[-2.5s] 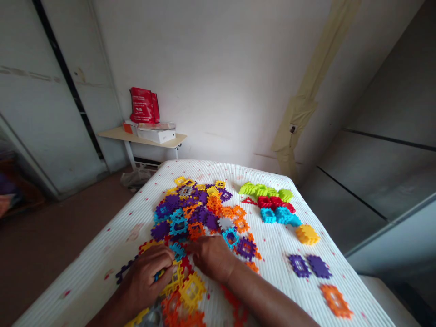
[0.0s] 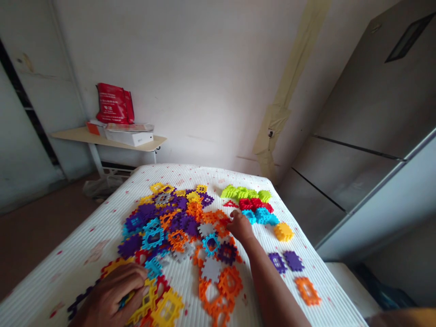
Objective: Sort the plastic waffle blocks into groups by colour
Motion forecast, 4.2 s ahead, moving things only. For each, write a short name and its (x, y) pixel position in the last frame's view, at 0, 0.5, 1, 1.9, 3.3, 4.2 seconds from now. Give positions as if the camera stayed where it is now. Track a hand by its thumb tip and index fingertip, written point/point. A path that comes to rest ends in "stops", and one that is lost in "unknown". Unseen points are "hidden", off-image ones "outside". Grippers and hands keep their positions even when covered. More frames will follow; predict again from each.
red triangular waffle block: (225, 222) (231, 203) stops
left hand: (146, 288)/(142, 296) (147, 286)/(139, 297) (148, 290)/(142, 296) (147, 288)/(142, 296) (101, 258)/(102, 263) (113, 260)/(109, 263)
right hand: (233, 226)/(231, 218) (237, 202)/(232, 197) (235, 202)/(231, 198) (233, 204)/(230, 199) (155, 290)/(158, 271) (216, 229)/(206, 229)

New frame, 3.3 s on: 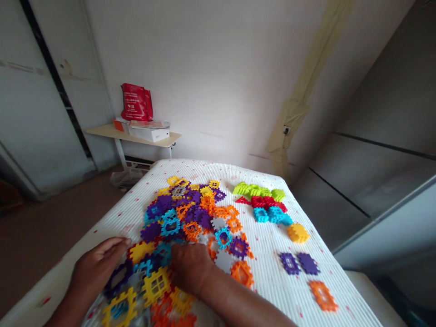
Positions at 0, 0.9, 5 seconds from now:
small red waffle block: hidden (222, 222) (243, 197)
left hand: (128, 239)/(128, 243) (138, 241)/(134, 244) (136, 240)/(135, 245)
right hand: (173, 273)/(175, 256) (229, 223)/(219, 222) (242, 210)/(242, 211)

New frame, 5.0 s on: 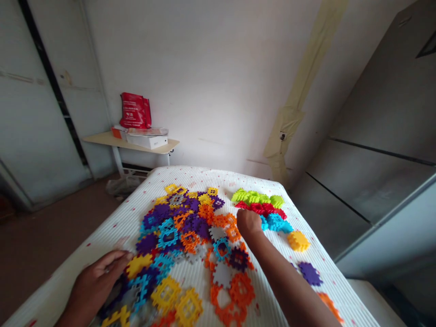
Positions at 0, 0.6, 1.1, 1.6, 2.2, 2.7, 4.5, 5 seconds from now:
red triangular waffle block: hidden hidden hidden hidden hidden (176, 239) (240, 204) (240, 204)
left hand: (131, 254)/(129, 259) (148, 262)/(156, 262) (148, 263)/(162, 254) (154, 252)/(166, 255) (147, 252)/(159, 256) (172, 243)/(173, 237) unknown
right hand: (241, 219)/(241, 219) (242, 251)/(238, 252) (240, 252)/(236, 255) (240, 252)/(237, 257) (241, 253)/(238, 257) (241, 243)/(235, 242) (247, 202)/(244, 204) (243, 203)/(240, 205)

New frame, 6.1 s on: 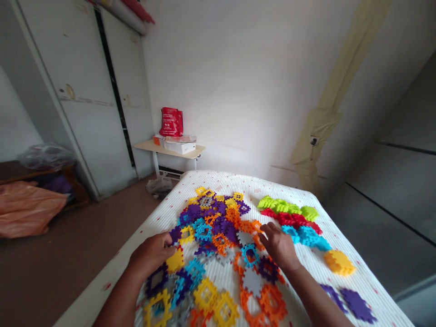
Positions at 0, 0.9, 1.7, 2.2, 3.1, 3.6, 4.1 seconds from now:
red open-frame waffle block: hidden hidden (194, 238) (197, 232) (225, 243) (223, 244) (256, 227)
solid yellow square waffle block: (175, 260) (182, 262) (191, 251) (185, 260) stops
left hand: (173, 247)/(170, 250) (179, 257)/(185, 241) (190, 239)/(193, 226) (191, 230)/(187, 222) (220, 245)/(217, 239) (221, 245)/(217, 250) (221, 244)/(217, 240)
right hand: (262, 231)/(261, 233) (261, 250)/(261, 259) (260, 252)/(259, 259) (257, 248)/(255, 255) (234, 248)/(230, 236) (215, 262)/(225, 237) (254, 232)/(257, 222)

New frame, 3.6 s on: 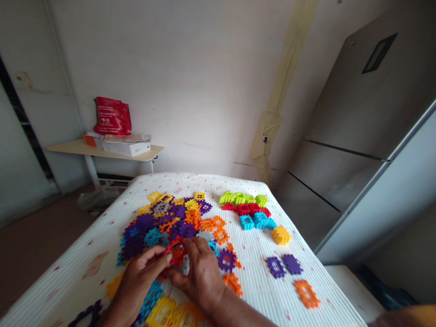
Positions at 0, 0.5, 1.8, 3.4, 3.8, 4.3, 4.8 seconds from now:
red open-frame waffle block: (175, 252) (213, 224) (241, 208) stops
red square waffle block with cutout: hidden hidden hidden hidden (132, 228) (128, 230) (181, 248)
left hand: (173, 253)/(170, 260) (172, 252)/(171, 248) (170, 252)/(169, 252) (136, 217)/(133, 215) (129, 225)/(123, 228) (127, 227)/(122, 226) (167, 253)/(174, 257)
right hand: (167, 274)/(180, 242) (212, 230)/(214, 219) (240, 209)/(243, 210) (230, 230)/(228, 237) (229, 230)/(228, 237) (230, 230)/(228, 237) (201, 244)/(201, 242)

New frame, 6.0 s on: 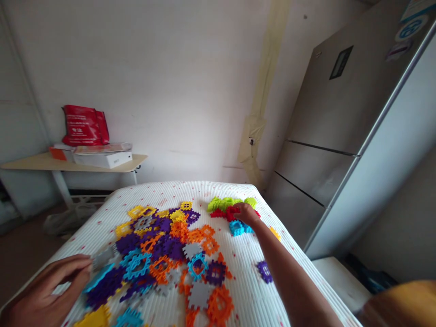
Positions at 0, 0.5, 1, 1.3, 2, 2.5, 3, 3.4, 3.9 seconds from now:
blue waffle block with round hole: (198, 266) (198, 266) (198, 266) (198, 266) (198, 266) (185, 283) (184, 289) (186, 285) (185, 272)
right hand: (237, 215)/(232, 209) (237, 213)/(234, 210) (229, 212)/(233, 209) (229, 213)/(234, 209) (214, 258)/(210, 258) (195, 278)/(195, 267) (194, 280)/(193, 273) (193, 278)/(194, 276) (195, 264)/(193, 266)

